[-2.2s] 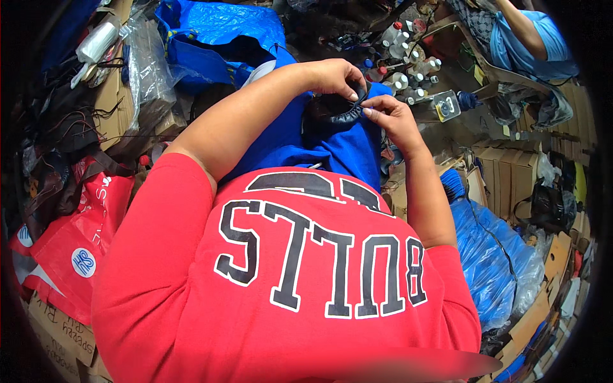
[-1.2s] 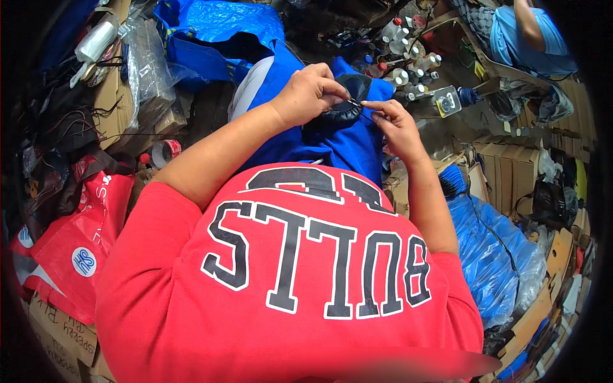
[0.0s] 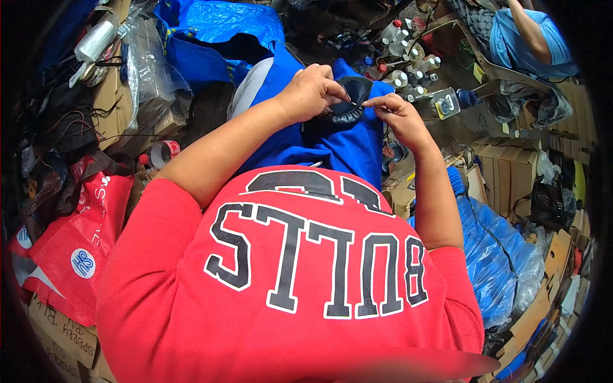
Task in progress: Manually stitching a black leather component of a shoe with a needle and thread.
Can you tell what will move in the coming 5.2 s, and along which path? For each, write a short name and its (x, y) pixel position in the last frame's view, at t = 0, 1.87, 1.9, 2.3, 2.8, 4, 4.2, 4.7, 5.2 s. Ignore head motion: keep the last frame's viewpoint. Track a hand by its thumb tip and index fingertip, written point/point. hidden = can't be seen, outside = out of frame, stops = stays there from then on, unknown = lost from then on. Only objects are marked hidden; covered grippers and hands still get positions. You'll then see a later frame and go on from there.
sewing needle: (352, 103) (356, 100) (356, 100) (359, 104) (371, 104) (373, 103) (370, 102) hidden hidden
black thread: hidden hidden hidden hidden (371, 118) (371, 119) (374, 94) (346, 101) hidden
left hand: (335, 100)/(345, 98) (345, 104)/(348, 99) (347, 104)/(348, 100) (342, 102)/(335, 95) (342, 101)/(343, 99) (341, 100)/(341, 97) (339, 102)/(339, 98) (304, 99)/(306, 95) (369, 90)/(366, 96)
right hand: (376, 112)/(365, 105) (366, 112)/(363, 101) (365, 111)/(363, 101) (368, 106)/(372, 104) (387, 118)/(386, 118) (397, 100)/(400, 96) (391, 102)/(393, 97) (382, 113)/(381, 111) (399, 61)/(387, 62)

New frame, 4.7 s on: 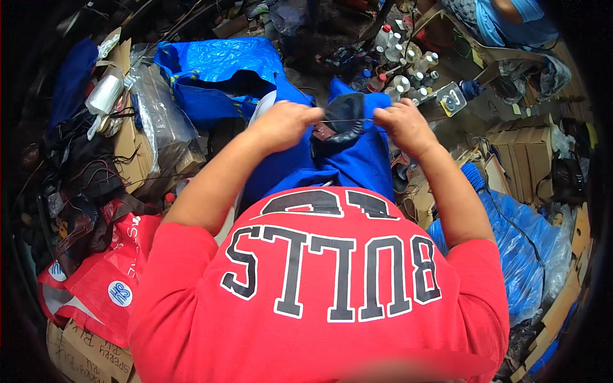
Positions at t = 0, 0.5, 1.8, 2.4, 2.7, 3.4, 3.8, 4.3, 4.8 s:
black leather shoe upper: (341, 121) (341, 121) (341, 121) (331, 123) (330, 125) (332, 126) (332, 129) (334, 120) (327, 119)
black thread: (347, 121) hidden (301, 116) (276, 95) hidden hidden hidden (332, 120) (361, 116)
left hand: (307, 127)/(309, 122) (356, 113)/(356, 119) (267, 119)/(259, 126) (346, 118)/(344, 98) (349, 117)/(346, 106) (346, 120)/(352, 114) (345, 124)/(353, 119) (315, 128)/(310, 112) (285, 62)/(285, 82)
right hand: (384, 125)/(383, 124) (384, 74)/(373, 78) (387, 120)/(394, 132) (372, 114)/(368, 107) (366, 114)/(362, 110) (364, 128)/(360, 120) (364, 123)/(359, 122) (363, 128)/(363, 123) (410, 93)/(408, 114)

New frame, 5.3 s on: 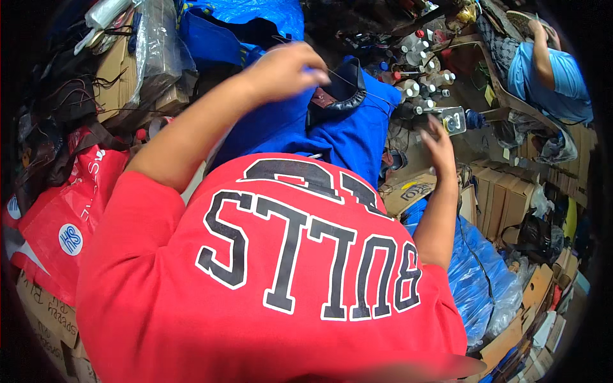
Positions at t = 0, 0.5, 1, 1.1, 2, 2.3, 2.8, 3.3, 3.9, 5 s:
black leather shoe upper: (339, 96) (349, 109) (339, 113) (341, 113) (346, 111) stops
sewing needle: hidden hidden hidden hidden (386, 114) (367, 116) (367, 116) (366, 112) (347, 112) (359, 111)
black thread: (339, 79) (291, 63) hidden hidden hidden hidden hidden hidden hidden hidden
left hand: (322, 78)/(322, 65) (334, 128)/(341, 114) (371, 103)/(373, 89) (371, 106)/(371, 93) (365, 109)/(372, 107) (362, 108)/(371, 107) (366, 108)/(372, 107) (372, 111)/(372, 108) (328, 105)/(341, 103) (341, 106)/(351, 104)
right hand: (419, 135)/(427, 117) (366, 104)/(376, 110) (361, 119)/(372, 132) (360, 125)/(370, 139) (395, 136)/(392, 123) (383, 134)/(377, 122) (380, 131)/(374, 119) (373, 126)/(368, 116) (367, 136)/(365, 120) (378, 126)/(370, 116)

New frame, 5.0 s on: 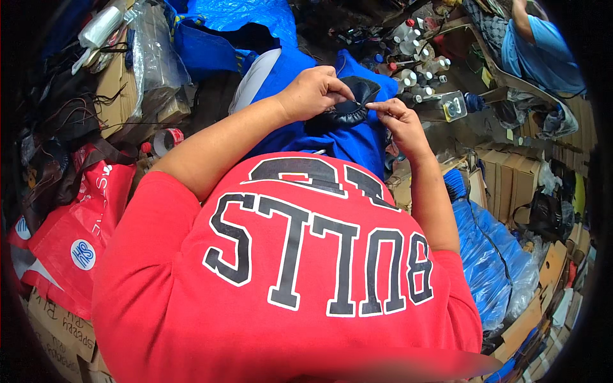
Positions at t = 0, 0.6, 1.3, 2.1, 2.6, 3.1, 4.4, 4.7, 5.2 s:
sewing needle: (358, 103) (358, 103) (357, 103) (370, 106) (383, 110) hidden hidden hidden hidden
black thread: hidden hidden hidden (353, 96) (402, 107) hidden (248, 51) (281, 82) (276, 80)
left hand: (340, 100)/(350, 97) (350, 97)/(357, 96) (341, 102)/(349, 96) (343, 99)/(340, 95) (353, 101)/(353, 97) (338, 100)/(340, 97) unknown
right hand: (378, 116)/(369, 107) (377, 119)/(368, 109) (371, 117)/(368, 103) (377, 113)/(377, 113) (413, 98)/(415, 96) (377, 110)/(373, 107) (482, 180)/(484, 178) (431, 150)/(435, 135) (419, 129)/(419, 140)

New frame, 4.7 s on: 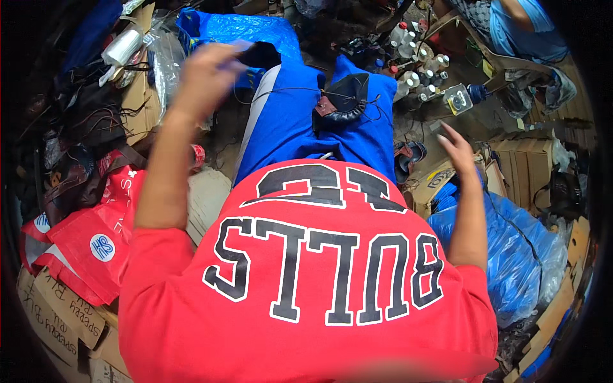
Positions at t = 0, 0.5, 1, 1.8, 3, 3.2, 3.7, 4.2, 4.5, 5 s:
sewing needle: hidden hidden (369, 93) (366, 100) hidden hidden (369, 105) (369, 105) (369, 105) (372, 113)
black thread: (287, 90) (282, 89) (376, 104) hidden (328, 93) (380, 90) (302, 84) (286, 72) (286, 72) hidden
left hand: (231, 70)/(233, 48) (237, 84)/(235, 91) (358, 95)/(358, 77) (359, 103)/(364, 97) (303, 96)/(288, 95) (327, 44)/(331, 66) (295, 43)/(296, 63) (336, 120)/(347, 106) (335, 118)/(344, 106) (372, 105)/(371, 86)
right hand: (439, 138)/(441, 124) (421, 117)/(424, 128) (383, 98)/(378, 92) (378, 114)/(372, 105) (378, 108)/(380, 107) (416, 77)/(399, 78) (418, 103)/(409, 110) (363, 94)/(370, 83) (364, 97)/(379, 88) (376, 119)/(390, 130)

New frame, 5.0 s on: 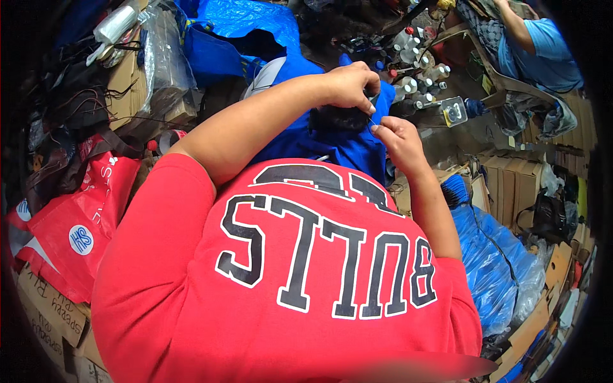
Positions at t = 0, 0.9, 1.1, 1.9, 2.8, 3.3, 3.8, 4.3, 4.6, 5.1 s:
black leather shoe upper: (341, 113) (343, 108) (343, 108) (342, 109) (342, 109) (343, 108) (345, 108) (350, 103) (348, 107) (348, 108)
sewing needle: (372, 122) (370, 108) (369, 107) (370, 107) (367, 107) (365, 104) (362, 102) (359, 100) (355, 98) (361, 103)
left hand: (371, 112)/(373, 92) (363, 102)/(370, 99) (361, 102)/(371, 99) (364, 103)/(371, 101) (362, 102)/(371, 102) (371, 103)/(373, 103) (360, 95)/(365, 87) (332, 102)/(339, 99) (339, 96)/(348, 95) (342, 98)/(353, 97)
right hand: (373, 128)/(386, 140) (384, 123)/(379, 112) (381, 121)/(375, 111) (382, 117)/(377, 111) (379, 119)/(375, 110) (382, 116)/(375, 109) (373, 116)/(373, 107) (372, 124)/(369, 109) (379, 120)/(372, 107) (381, 115)/(372, 107)

